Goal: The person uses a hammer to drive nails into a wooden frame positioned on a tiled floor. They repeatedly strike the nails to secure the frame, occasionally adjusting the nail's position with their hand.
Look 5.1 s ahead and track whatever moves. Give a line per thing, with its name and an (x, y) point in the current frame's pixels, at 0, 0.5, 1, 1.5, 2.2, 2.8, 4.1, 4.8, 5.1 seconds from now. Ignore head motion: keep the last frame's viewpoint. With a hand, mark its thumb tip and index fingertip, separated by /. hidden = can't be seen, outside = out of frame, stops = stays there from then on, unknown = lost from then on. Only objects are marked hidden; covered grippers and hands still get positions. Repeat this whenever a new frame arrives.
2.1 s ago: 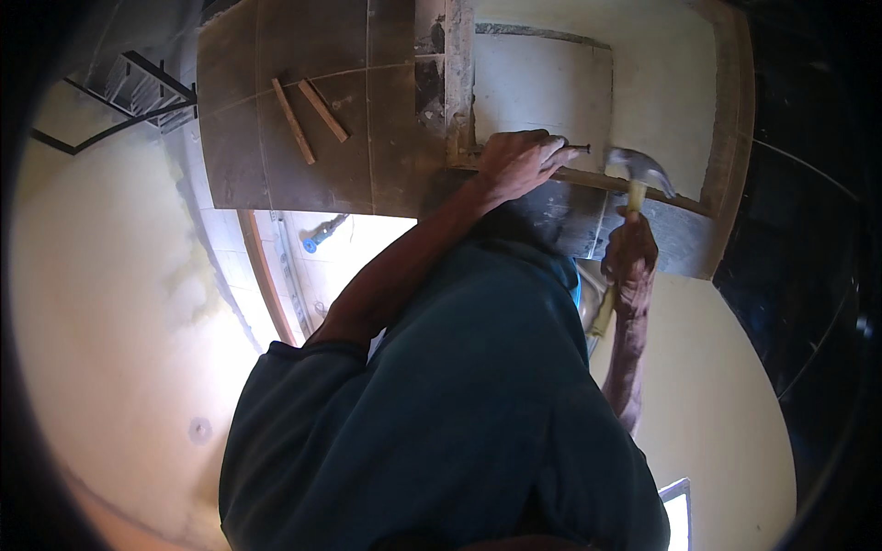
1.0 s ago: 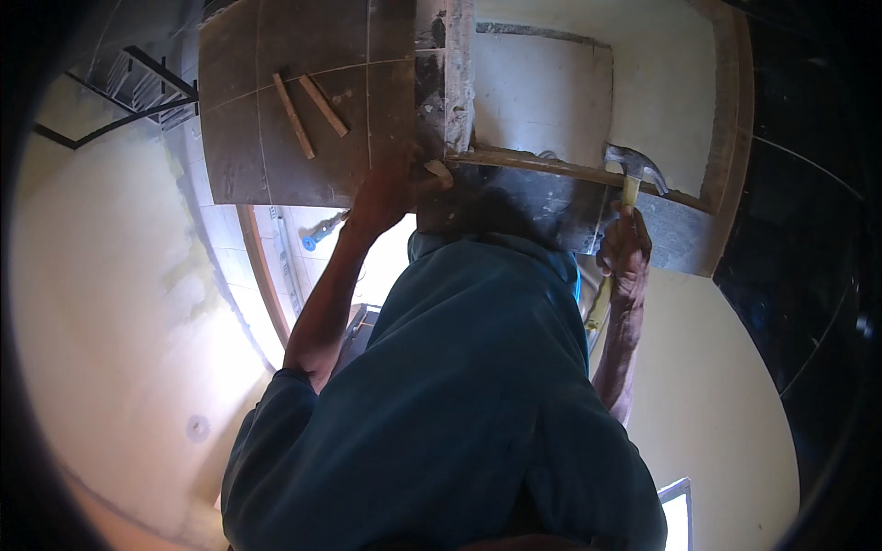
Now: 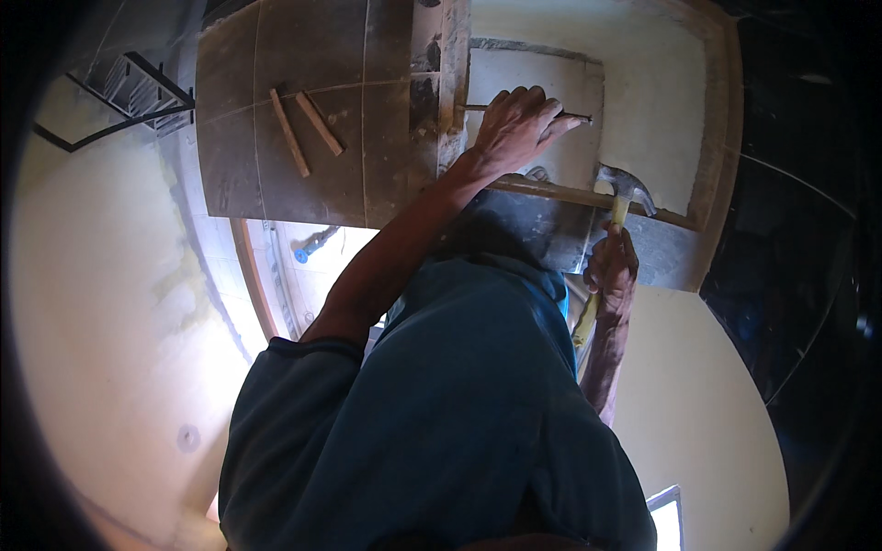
claw hammer with yellow handle: (619, 214) (651, 198) (647, 163) (621, 152) (609, 156) (629, 173) (629, 181) (626, 183) (643, 187)
thin metal chisel: (525, 113) (523, 111) (525, 108) (526, 109) (521, 112) (524, 125) (536, 158) (434, 91) (547, 123)
left hand: (575, 126)/(549, 114) (569, 120)/(543, 112) (569, 118)/(540, 114) (571, 121)/(542, 113) (561, 124)/(534, 116) (576, 143)/(542, 131) (570, 169)/(540, 155) (475, 107)/(459, 87) (591, 146)/(575, 129)
right hand: (619, 225)/(603, 223) (653, 207)/(632, 202) (643, 180)/(623, 166) (640, 163)/(617, 159) (614, 166)/(597, 165) (633, 182)/(613, 180) (627, 191)/(608, 186) (623, 194)/(608, 191) (638, 197)/(620, 192)

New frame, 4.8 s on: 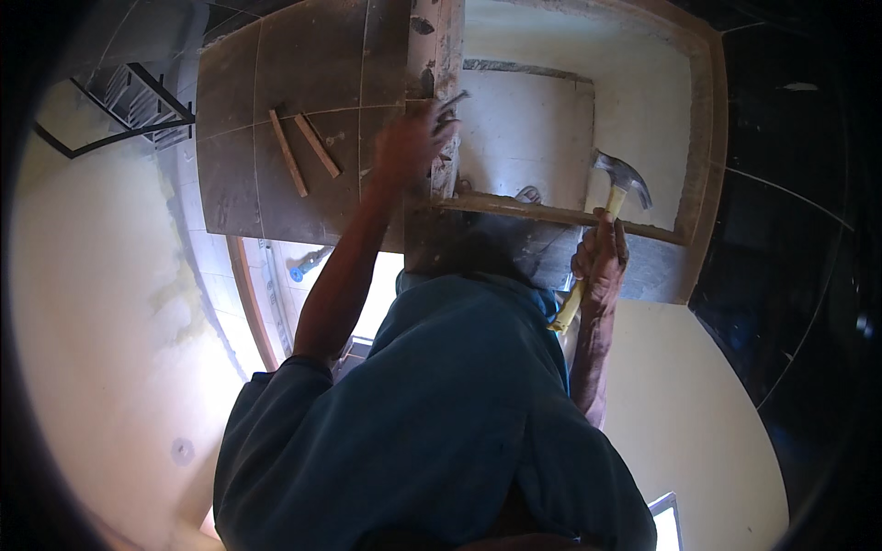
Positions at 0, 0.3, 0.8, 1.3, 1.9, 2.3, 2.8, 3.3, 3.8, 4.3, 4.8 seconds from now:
claw hammer with yellow handle: (613, 205) (630, 208) (622, 200) (676, 189) (648, 172) (623, 168) (615, 183) (627, 199) (609, 192) (608, 191) (617, 196)
thin metal chisel: (430, 117) (537, 149) (520, 94) (517, 101) (523, 102) (520, 107) (522, 133) (514, 111) (519, 126) stops
left hand: (468, 134)/(453, 114) (579, 171)/(564, 154) (562, 105)/(538, 94) (562, 114)/(531, 109) (563, 117)/(533, 111) (560, 122)/(532, 114) (571, 152)/(542, 142) (555, 123)/(527, 121) (555, 144)/(531, 135) stops
right hand: (610, 216)/(596, 213) (625, 218)/(608, 213) (620, 211)/(603, 209) (666, 198)/(648, 186) (636, 177)/(614, 173) (615, 177)/(595, 174) (614, 195)/(593, 192) (627, 213)/(605, 206) (601, 216)/(609, 202) (613, 209)/(594, 203) (613, 212)/(598, 209)

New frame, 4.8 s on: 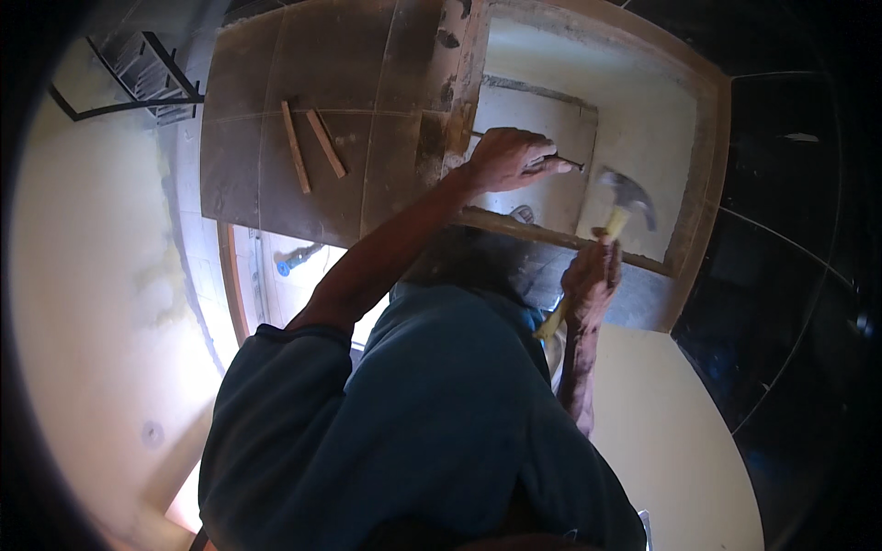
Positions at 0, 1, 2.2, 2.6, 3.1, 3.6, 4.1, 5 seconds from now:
claw hammer with yellow handle: (615, 225) (634, 238) (618, 219) (615, 217) (620, 212) (624, 208) (628, 197) (652, 123)
thin metal chisel: (526, 150) (530, 139) (555, 33) (470, 38) (569, 70) (552, 35) stops
left hand: (566, 172)/(537, 159) (576, 162)/(548, 142) (590, 48)/(565, 40) (490, 24)/(483, 17) (613, 107)/(583, 88) (583, 54)/(562, 42) (581, 47)/(561, 37) (580, 53)/(565, 43)
right hand: (610, 240)/(596, 235) (628, 248)/(614, 242) (612, 226)/(600, 232) (607, 224)/(599, 236) (613, 218)/(602, 218) (614, 214)/(608, 219) (622, 206)/(608, 205) (624, 116)/(610, 117)

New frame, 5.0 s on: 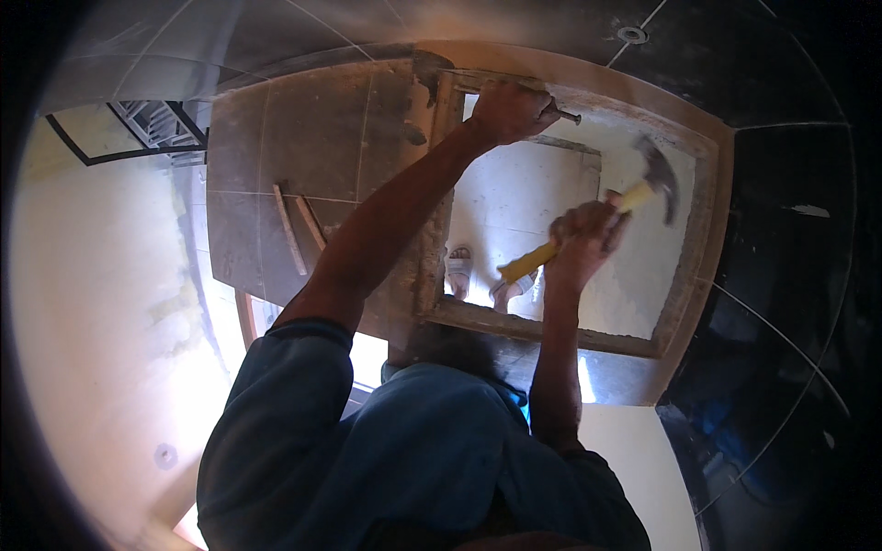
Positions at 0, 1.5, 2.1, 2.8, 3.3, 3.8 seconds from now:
claw hammer with yellow handle: (631, 200) (588, 193) (613, 213) (601, 208) (593, 209) (579, 206)
thin metal chisel: (526, 105) (524, 109) (524, 117) (531, 126) (532, 127) (515, 121)
left hand: (557, 118)/(542, 106) (554, 125)/(535, 114) (549, 128)/(533, 119) (548, 135)/(534, 123) (550, 141)/(535, 125) (546, 141)/(530, 130)
right hand: (600, 197)/(586, 197) (582, 199)/(566, 204) (598, 209)/(580, 205) (585, 205)/(568, 205) (580, 210)/(563, 208) (578, 211)/(560, 210)

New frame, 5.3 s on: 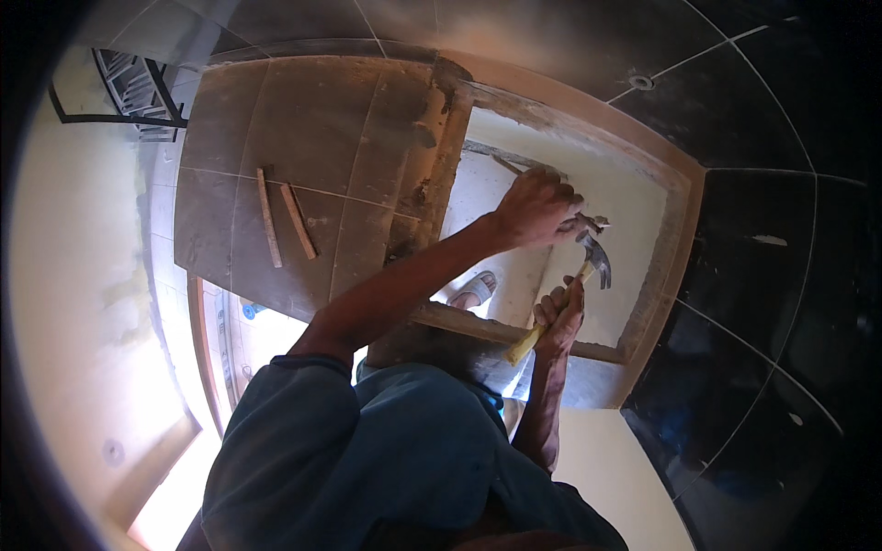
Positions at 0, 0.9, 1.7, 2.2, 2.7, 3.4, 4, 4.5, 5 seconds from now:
claw hammer with yellow handle: (583, 275) (569, 276) (600, 252) (602, 256) (591, 259) (564, 254) (566, 251) (572, 261) (577, 260)
thin metal chisel: (546, 193) (516, 151) (513, 153) (513, 156) (513, 158) (511, 180) (510, 159) (510, 175) (508, 172)
left hand: (583, 230)/(570, 206) (559, 154)/(530, 159) (552, 157)/(529, 162) (552, 160)/(531, 163) (547, 170)/(533, 166) (553, 194)/(522, 190) (546, 161)/(529, 161) (538, 188)/(533, 179) (538, 186)/(534, 176)
right hand: (582, 281)/(566, 279) (564, 281)/(551, 284) (592, 256)/(575, 255) (580, 253)/(568, 249) (582, 260)/(568, 256) (562, 261)/(543, 260) (564, 268)/(548, 268) (563, 271)/(549, 273) (567, 270)/(555, 273)

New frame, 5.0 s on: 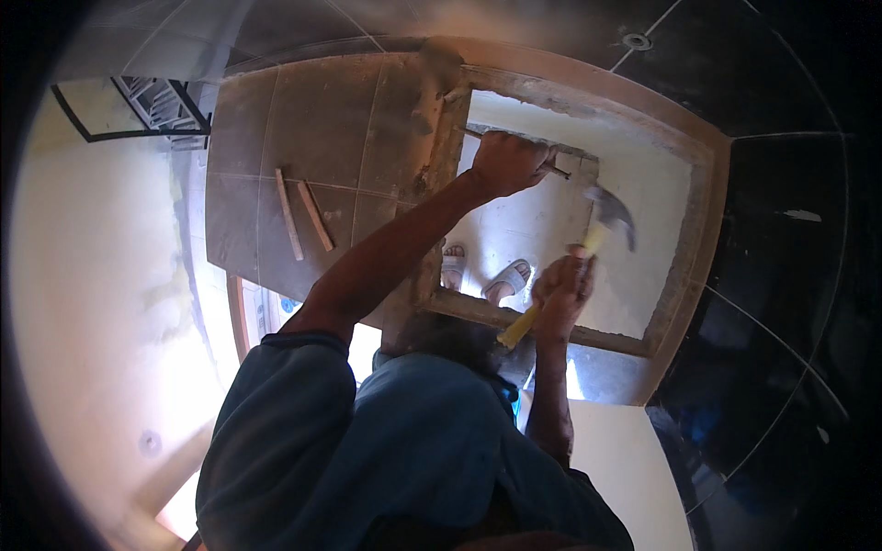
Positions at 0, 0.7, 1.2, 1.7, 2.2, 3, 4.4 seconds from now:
claw hammer with yellow handle: (591, 242) (584, 237) (585, 233) (602, 251) (604, 284) (608, 318) (486, 396)
thin metal chisel: (517, 153) (517, 155) (517, 154) (530, 187) (441, 122) (505, 149) (416, 294)
left hand: (549, 166)/(545, 155) (553, 164)/(543, 158) (549, 168)/(532, 166) (569, 194)/(560, 177) (465, 142)/(462, 125) (556, 169)/(529, 154) (440, 302)/(442, 284)
right hand: (581, 253)/(568, 257) (576, 246)/(563, 249) (578, 241)/(563, 244) (593, 256)/(579, 261) (595, 291)/(581, 291) (602, 324)/(585, 319) (466, 401)/(468, 404)

